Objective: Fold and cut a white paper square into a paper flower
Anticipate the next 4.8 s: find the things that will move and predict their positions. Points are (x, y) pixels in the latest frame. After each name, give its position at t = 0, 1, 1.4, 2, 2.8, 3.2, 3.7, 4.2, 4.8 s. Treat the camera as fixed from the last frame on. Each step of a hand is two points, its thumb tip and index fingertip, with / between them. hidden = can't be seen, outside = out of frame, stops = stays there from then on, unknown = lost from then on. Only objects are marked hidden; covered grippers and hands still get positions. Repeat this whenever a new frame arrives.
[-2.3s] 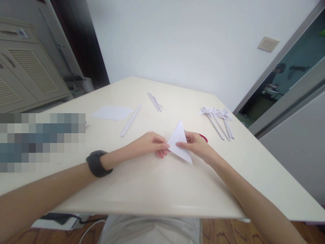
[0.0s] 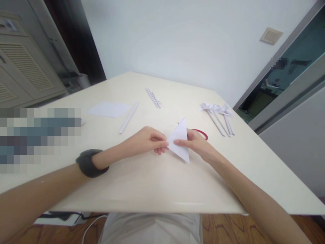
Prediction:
folded white paper triangle: (180, 141) (177, 148) (176, 151) (166, 144) (165, 141) (167, 140) (169, 142) (169, 143) (174, 138)
left hand: (169, 144)/(167, 151) (167, 147)/(165, 154) (166, 150)/(163, 157) (166, 135)/(167, 139) (170, 150)/(171, 149) (168, 150)/(164, 152) (169, 153)/(163, 156) (164, 154)/(161, 155) (166, 148)/(161, 150)
right hand: (176, 142)/(172, 138) (180, 137)/(184, 140) (182, 134)/(184, 139) (181, 135)/(182, 136) (175, 142)/(175, 143) (175, 142)/(177, 143) (174, 151)/(173, 150) (176, 153)/(176, 153) (179, 148)/(182, 149)

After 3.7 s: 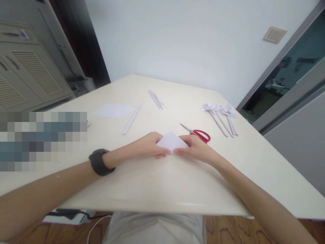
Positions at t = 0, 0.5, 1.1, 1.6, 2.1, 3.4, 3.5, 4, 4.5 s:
folded white paper triangle: (171, 142) (171, 144) (176, 138) (182, 137) (180, 151) (166, 141) (165, 139) (164, 134) (163, 137)
red-handled scissors: (196, 133) (196, 133) (196, 133) (196, 133) (196, 133) (196, 133) (192, 134) (193, 133) (184, 133)
left hand: (171, 153)/(165, 157) (166, 155)/(163, 156) (168, 149)/(163, 151) (168, 137)/(162, 141) (170, 138)/(164, 142) (169, 144)/(175, 136) (168, 141)/(174, 132) (168, 133)/(172, 129) (167, 135)/(171, 130)
right hand: (176, 151)/(175, 150) (178, 154)/(178, 154) (181, 148)/(184, 149) (184, 148)/(182, 147) (183, 146)/(184, 146) (185, 139)/(186, 140) (191, 139)/(192, 137) (197, 138)/(199, 136) (188, 136)/(189, 136)

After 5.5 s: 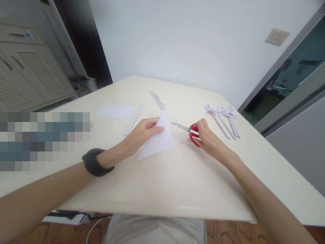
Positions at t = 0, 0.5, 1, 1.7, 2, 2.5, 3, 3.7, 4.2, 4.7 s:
folded white paper triangle: (160, 139) (161, 139) (160, 139) (163, 141) (164, 145) (166, 148) (165, 148) (165, 148) (166, 150) (165, 151)
red-handled scissors: (191, 131) (192, 135) (192, 134) (181, 143) (184, 142) stops
left hand: (166, 129)/(168, 130) (166, 129)/(168, 129) (166, 128)/(169, 128) (170, 130)/(175, 127) (172, 131)/(174, 131) (173, 132)/(175, 133) (172, 132)/(174, 133) (172, 132)/(176, 131) (169, 130)/(173, 138) (170, 129)/(174, 137)
right hand: (191, 137)/(194, 132) (192, 136)/(199, 141) (190, 144)/(193, 139) (180, 146)/(183, 151) (180, 146)/(182, 154) (181, 148)/(185, 157) (178, 151)/(186, 158) (177, 150)/(186, 158) (178, 150)/(187, 160) (177, 149)/(185, 162)

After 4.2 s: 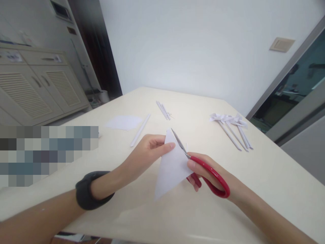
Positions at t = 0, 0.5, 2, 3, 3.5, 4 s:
folded white paper triangle: (172, 166) (172, 168) (173, 170) (173, 171) (175, 176) (174, 177)
left hand: (176, 144)/(180, 153) (176, 143)/(181, 151) (174, 141)/(172, 155) (174, 140)/(172, 154) (177, 144)/(167, 159) (177, 145)/(166, 160)

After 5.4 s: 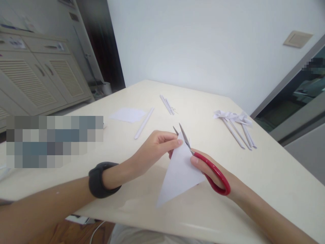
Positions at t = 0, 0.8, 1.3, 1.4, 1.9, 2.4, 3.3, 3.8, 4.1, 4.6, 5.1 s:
folded white paper triangle: (180, 172) (180, 172) (179, 174) (180, 174) (180, 174) (180, 176) (176, 176) (176, 176) (175, 176) (181, 174) (191, 152)
red-handled scissors: (196, 155) (193, 154) (194, 154) (195, 154) (194, 155) (194, 154) (193, 155) (192, 156) (192, 157) (199, 142) (214, 133)
left hand: (183, 141)/(173, 155) (183, 141)/(178, 154) (182, 139)/(178, 154) (182, 139)/(178, 154) (182, 140)/(178, 154) (182, 141)/(177, 155) (183, 141)/(177, 153) (183, 141)/(175, 153) (183, 142)/(176, 155) (185, 142)/(178, 157) (192, 156)/(194, 161)
right hand: (188, 161)/(203, 169) (188, 157)/(191, 170) (189, 157)/(195, 172) (189, 158)/(194, 173) (188, 158)/(193, 173) (189, 158)/(190, 174) (189, 154)/(188, 175) (188, 156)/(189, 174) (187, 160)/(188, 178) (194, 157)/(194, 157) (202, 148)/(204, 143)

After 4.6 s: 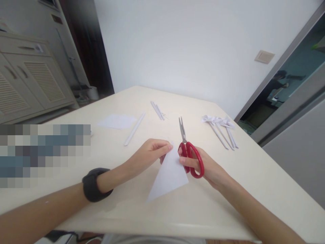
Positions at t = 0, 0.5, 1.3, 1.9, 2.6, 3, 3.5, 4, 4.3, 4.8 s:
folded white paper triangle: (170, 175) (179, 154) (184, 153) (183, 155) (182, 156) (184, 154) (184, 154) (181, 156) stops
red-handled scissors: (185, 144) (198, 136) (199, 135) (198, 136) (198, 137) (200, 135) (200, 135) (196, 138) (199, 137) (199, 137)
left hand: (174, 146)/(168, 159) (180, 157)/(182, 162) (177, 178)/(178, 177) (178, 179)/(181, 176) (179, 179)/(176, 185) (179, 181)/(176, 185) (177, 179)/(177, 177) (181, 175)/(181, 172) (180, 174)/(180, 173) (180, 181)/(181, 176)
right hand: (181, 158)/(182, 159) (189, 150)/(191, 145) (192, 147)/(194, 143) (190, 148)/(193, 144) stops

